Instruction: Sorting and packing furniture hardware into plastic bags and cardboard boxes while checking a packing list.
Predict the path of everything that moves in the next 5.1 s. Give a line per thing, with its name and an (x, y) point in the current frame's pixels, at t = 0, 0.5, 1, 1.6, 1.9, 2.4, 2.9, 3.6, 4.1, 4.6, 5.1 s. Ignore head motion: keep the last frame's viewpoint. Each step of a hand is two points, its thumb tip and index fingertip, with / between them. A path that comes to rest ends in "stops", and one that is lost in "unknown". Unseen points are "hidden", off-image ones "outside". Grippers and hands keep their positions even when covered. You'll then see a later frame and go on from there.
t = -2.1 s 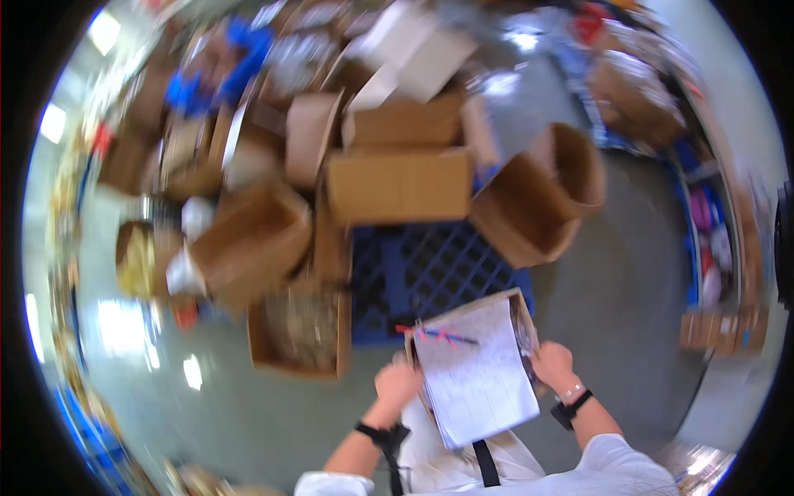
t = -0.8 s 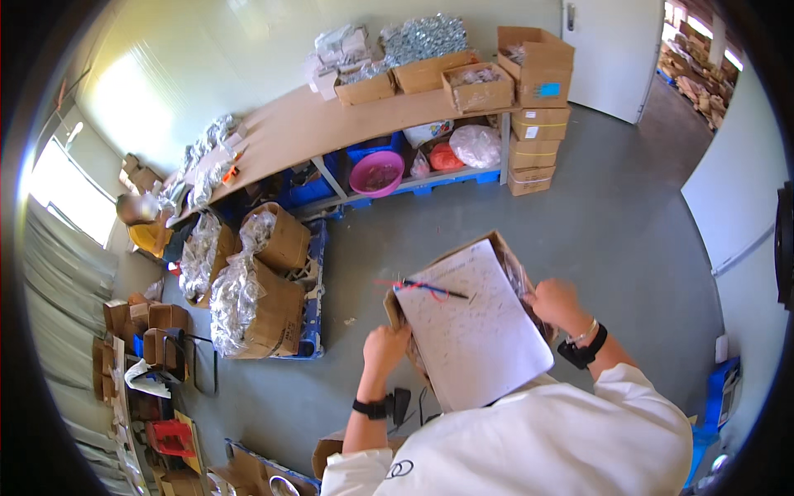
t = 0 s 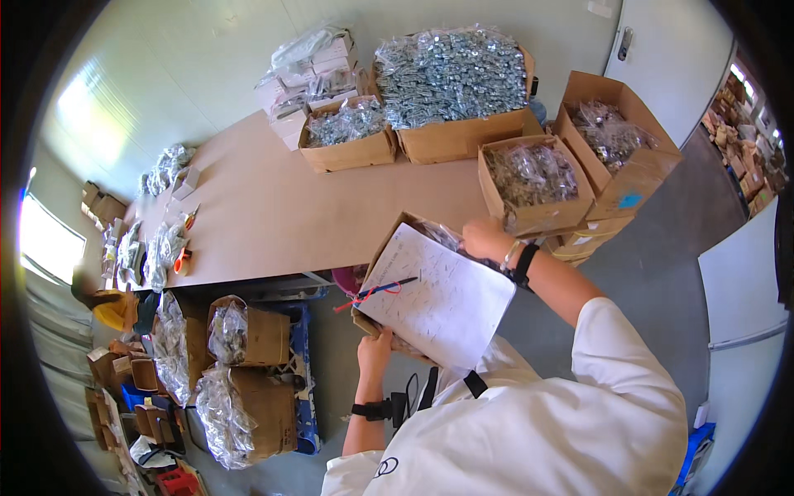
cardboard box of pinkish hardware packets: (424, 285) (454, 213) (473, 207) stops
paper packing list with pen: (434, 295) (455, 202) (445, 191) (327, 222) (243, 250) (256, 235) (264, 252) (254, 231) stops
large plastic bag of small zip bags: (495, 219) (495, 219) (495, 219) (495, 219) (495, 219) (495, 219) (495, 219) (495, 219) (495, 219) (509, 206) (506, 235)
left hand: (388, 330)/(387, 346) (435, 235)/(443, 254) (416, 266)/(418, 280) (341, 309)/(326, 295) (278, 259)/(259, 252) (227, 249)/(225, 243) (230, 241)/(229, 241) (343, 265)/(351, 261) (467, 275)/(462, 259) (519, 215)/(523, 196) (517, 238)/(522, 229)
right hand: (461, 249)/(474, 243) (455, 155)/(460, 152) (432, 180)/(426, 177) (334, 206)/(325, 201) (244, 249)/(242, 242) (217, 234)/(216, 221) (333, 213)/(333, 205) (405, 310)/(412, 309) (506, 368)/(507, 367) (439, 426)/(438, 425) (472, 408)/(471, 408)

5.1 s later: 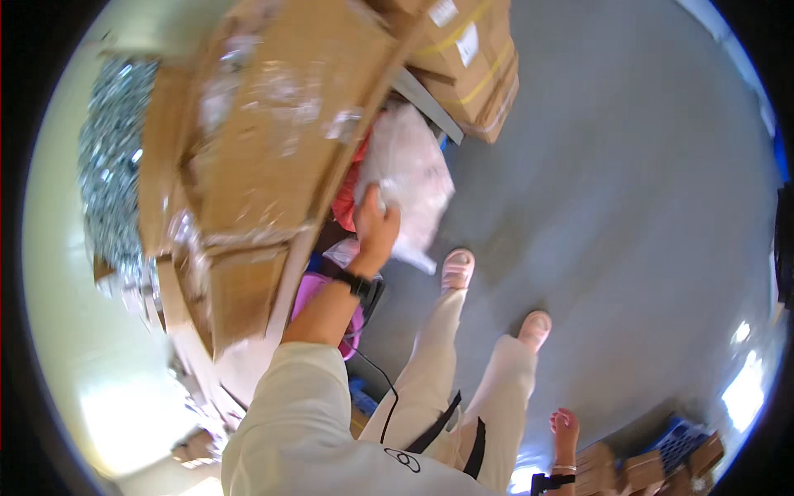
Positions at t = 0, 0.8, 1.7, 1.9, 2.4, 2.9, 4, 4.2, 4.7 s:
large plastic bag of small zip bags: (403, 180) outside (196, 390) (196, 388) (173, 398) (188, 385) (166, 388) (172, 379) (178, 388)
left hand: (387, 205)/(379, 187) outside (219, 390)/(217, 377) (214, 391)/(212, 381) (209, 390)/(210, 386) (205, 381)/(202, 375) (185, 371)/(178, 360) (173, 347)/(164, 335) (181, 362)/(190, 363)
right hand: (557, 415)/(558, 411) (265, 476)/(267, 450) (217, 392)/(197, 369) (212, 373)/(201, 357) (142, 352)/(143, 350) (179, 361)/(171, 346) (172, 370)/(160, 358) (179, 346)/(169, 334) (207, 408)/(206, 404)

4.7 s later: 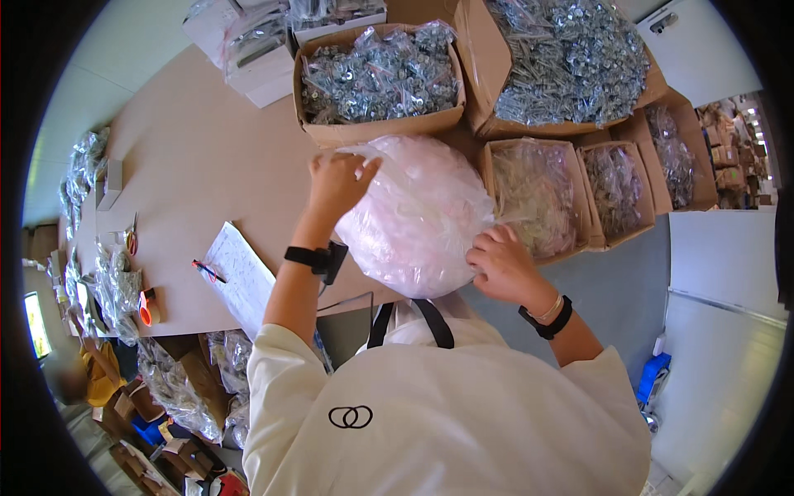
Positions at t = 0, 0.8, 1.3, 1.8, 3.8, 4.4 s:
large plastic bag of small zip bags: (412, 213) (404, 227) (404, 219) (408, 220) (416, 225) (400, 217)
left hand: (379, 166)/(367, 172) (359, 158)/(333, 141) (380, 231)/(370, 206) (349, 243)/(349, 235) (365, 276)/(378, 277) (394, 240)/(368, 197)
right hand: (476, 275)/(477, 269) (473, 318)/(463, 318) (413, 176)/(396, 151) (468, 155)/(458, 157) (488, 285)/(489, 285) (434, 183)/(448, 158)

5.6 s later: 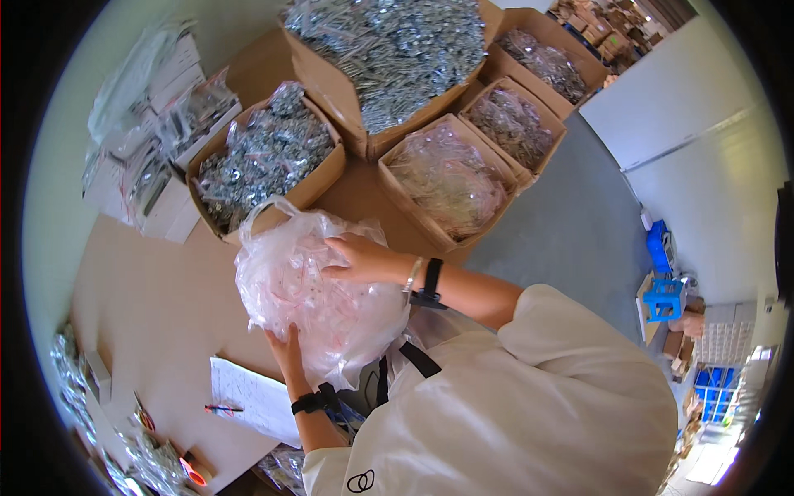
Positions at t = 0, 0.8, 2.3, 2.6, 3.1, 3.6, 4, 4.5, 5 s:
cardboard box of pinkish hardware packets: (448, 182) (466, 185) (435, 220) (435, 220) (435, 220) (438, 240) (403, 254) (411, 271) (431, 251)
large plastic bag of small zip bags: (320, 291) (357, 289) (357, 289) (357, 289) (357, 289) (360, 322) (315, 337) (325, 337) (356, 342)
cardboard box of dark hardware packets: (511, 126) (511, 126) (527, 137) (526, 138) (536, 132) (533, 126) (533, 126) (533, 126) hidden
left hand: (290, 326)/(266, 320) (442, 229)/(431, 233) (516, 161)/(508, 161) (551, 173)/(544, 178) (551, 175)/(542, 184) (412, 366)/(407, 408) (359, 366)/(338, 394) (397, 375)/(372, 383) (482, 398)/(457, 409)
right hand: (328, 276)/(329, 242) (513, 194)/(503, 191) (564, 135)/(563, 110) (560, 115)/(549, 95) (569, 120)/(558, 109) (482, 218)/(475, 220) (455, 234)/(450, 233) (388, 267)/(358, 236) (470, 405)/(457, 414)

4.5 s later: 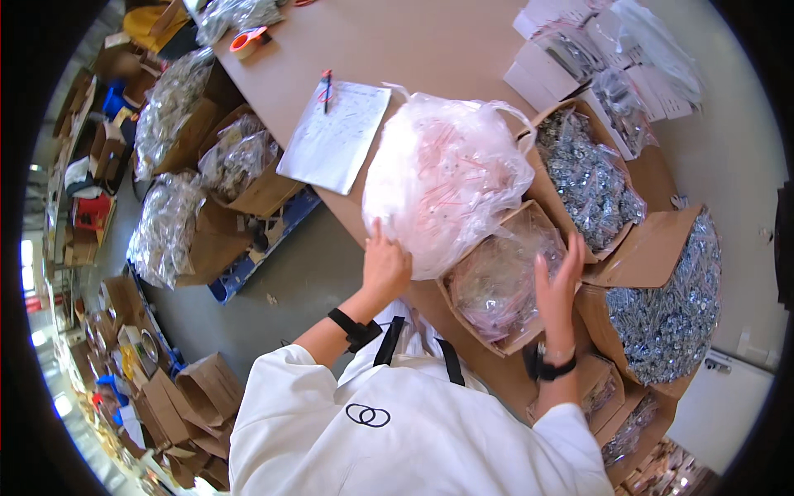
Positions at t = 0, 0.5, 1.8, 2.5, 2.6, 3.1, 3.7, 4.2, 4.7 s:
cardboard box of pinkish hardware packets: (506, 279) (497, 298) stops
large plastic bag of small zip bags: (447, 180) (433, 212) stops
pink plastic basin: hidden (342, 317) (425, 240) (427, 245) (432, 241) (357, 310) (230, 396) (214, 425) (212, 464)
pile of small clear hardware packets: hidden hidden (419, 242) (423, 246) (428, 243) (354, 316) (236, 404) (219, 431) (215, 468)
left hand: (404, 252)/(395, 223) (364, 344)/(353, 315) (316, 368)/(314, 359) (323, 381)/(321, 374) (321, 391)/(320, 385) (353, 468)/(354, 465) outside (377, 494)/(379, 491) outside
right hand: (542, 261)/(576, 237) (366, 332)/(356, 316) (419, 270)/(421, 266) (427, 278)/(429, 276) (432, 279)/(433, 276) (389, 346)/(389, 341) (268, 407)/(265, 404) (221, 422)/(222, 421) (206, 454)/(207, 454)

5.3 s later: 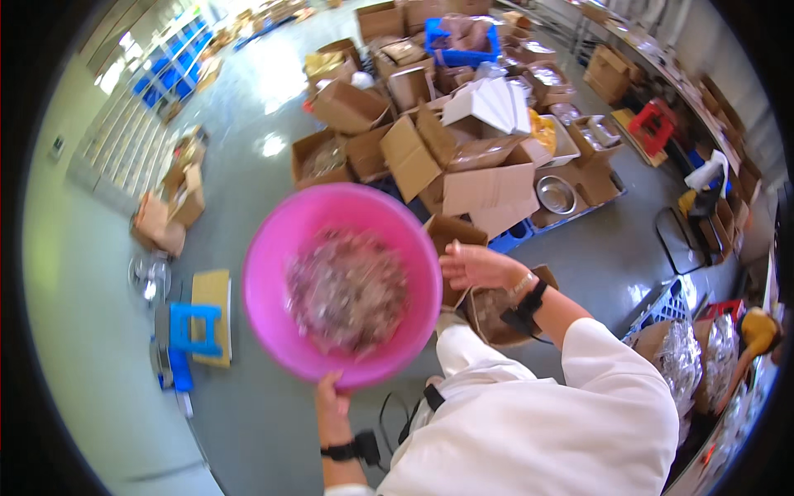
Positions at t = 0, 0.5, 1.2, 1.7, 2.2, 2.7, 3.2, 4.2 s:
pink plastic basin: (342, 285) (309, 273) (291, 338) outside outside hidden hidden hidden
small white open carton: (462, 107) (472, 105) (336, 161) (341, 490) outside hidden outside outside
pile of small clear hardware packets: (347, 293) (319, 273) (300, 334) outside outside hidden hidden hidden
left hand: (338, 373)/(337, 359) (319, 341)/(316, 338) (333, 402)/(324, 395) outside outside unknown
right hand: (457, 245)/(445, 253) (491, 99)/(482, 110) (371, 180)/(368, 175) (370, 482)/(365, 482) outside unknown

